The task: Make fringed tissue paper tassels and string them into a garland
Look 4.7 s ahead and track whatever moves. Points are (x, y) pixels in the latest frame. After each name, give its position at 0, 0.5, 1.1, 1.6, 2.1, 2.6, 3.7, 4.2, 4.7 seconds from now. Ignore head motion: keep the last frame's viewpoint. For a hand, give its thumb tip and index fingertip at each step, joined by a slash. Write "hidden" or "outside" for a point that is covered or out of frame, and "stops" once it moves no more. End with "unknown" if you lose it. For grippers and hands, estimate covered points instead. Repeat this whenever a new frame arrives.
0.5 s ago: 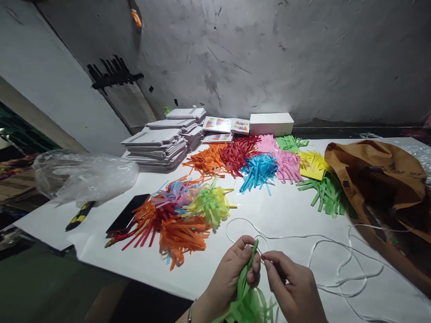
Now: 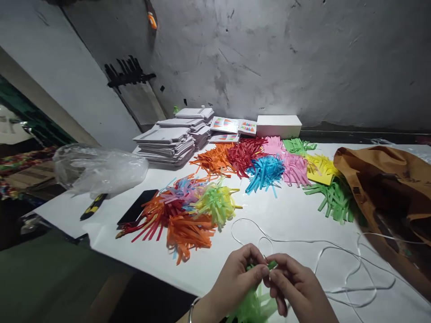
white string: (306, 242) (297, 242) (290, 242) (311, 244) (313, 247) (315, 245) hidden hidden hidden
green tissue tassel: (255, 305) (273, 288) (256, 302) stops
light green tissue tassel: (217, 201) (217, 201) (209, 195) (221, 215) (218, 248) stops
yellow tissue tassel: (207, 203) (207, 203) (217, 205) (241, 257) (253, 297) (257, 287) (238, 284) (224, 285) (211, 285)
left hand: (270, 266)/(264, 268) (273, 289)/(276, 283) (243, 182)/(241, 178) (265, 235)/(257, 235) (269, 254)/(258, 252) (267, 254)/(259, 254) (267, 274)/(270, 275) unknown

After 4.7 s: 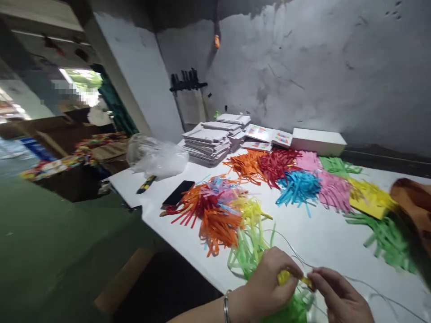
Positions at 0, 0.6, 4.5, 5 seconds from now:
green tissue tassel: (293, 310) (293, 310) hidden (398, 310)
yellow tissue tassel: (288, 280) (295, 294) hidden (419, 297)
left hand: (296, 282)/(306, 280) (309, 281)/(305, 281) (224, 199)/(222, 195) (244, 180)/(242, 175)

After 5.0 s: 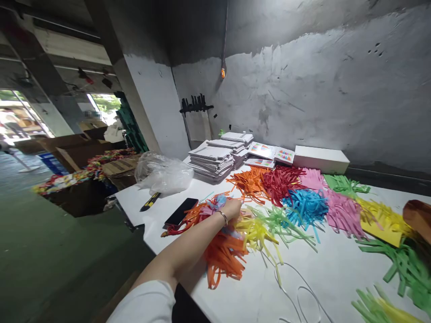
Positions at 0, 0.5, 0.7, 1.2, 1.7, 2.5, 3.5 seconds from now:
white string: hidden (308, 307) (328, 320) (332, 298) (329, 290) (322, 291) (321, 292)
pink tissue tassel: (219, 205) (278, 240) (297, 291) outside outside outside outside
left hand: (248, 199)/(246, 194) (280, 242)/(279, 249) (300, 286)/(302, 288) (312, 298)/(310, 305) (322, 311)/(314, 308) (316, 312)/(310, 307) outside

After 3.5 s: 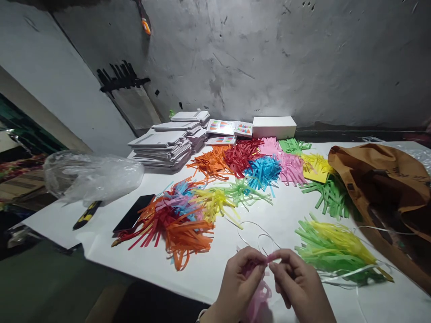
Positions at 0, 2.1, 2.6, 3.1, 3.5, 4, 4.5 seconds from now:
white string: (265, 239) hidden hidden (264, 236) (257, 228) (261, 231) (261, 232)
pink tissue tassel: (257, 292) hidden hidden (253, 275) (248, 293) (257, 279) (257, 279)
red tissue tassel: (162, 220) (164, 185) (208, 233) (227, 238) (243, 260) (237, 304) (232, 306)
left hand: (265, 265)/(268, 265) (171, 157)/(177, 156) (209, 216)/(214, 219) (230, 222)/(234, 224) (246, 246)/(248, 233) (242, 249)/(243, 243) (243, 252)/(244, 246)

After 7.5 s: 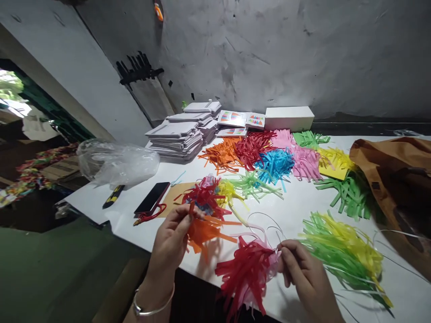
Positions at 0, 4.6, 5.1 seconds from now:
orange tissue tassel: (205, 231) (163, 203) (154, 199)
blue tissue tassel: hidden (176, 180) (167, 171)
left hand: (195, 213)/(195, 211) (183, 162)/(191, 158) (169, 163)/(171, 152)

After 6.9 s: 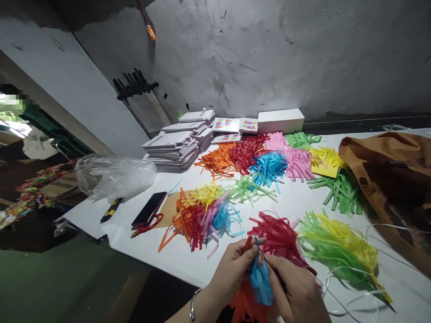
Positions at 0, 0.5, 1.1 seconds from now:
orange tissue tassel: (248, 305) (244, 303) (236, 301)
blue tissue tassel: (261, 280) (260, 281) (255, 289)
left hand: (260, 246)/(265, 244) (264, 254)/(264, 270) (261, 253)/(255, 276)
right hand: (272, 271)/(262, 260) (270, 260)/(263, 252) (264, 264)/(258, 248)

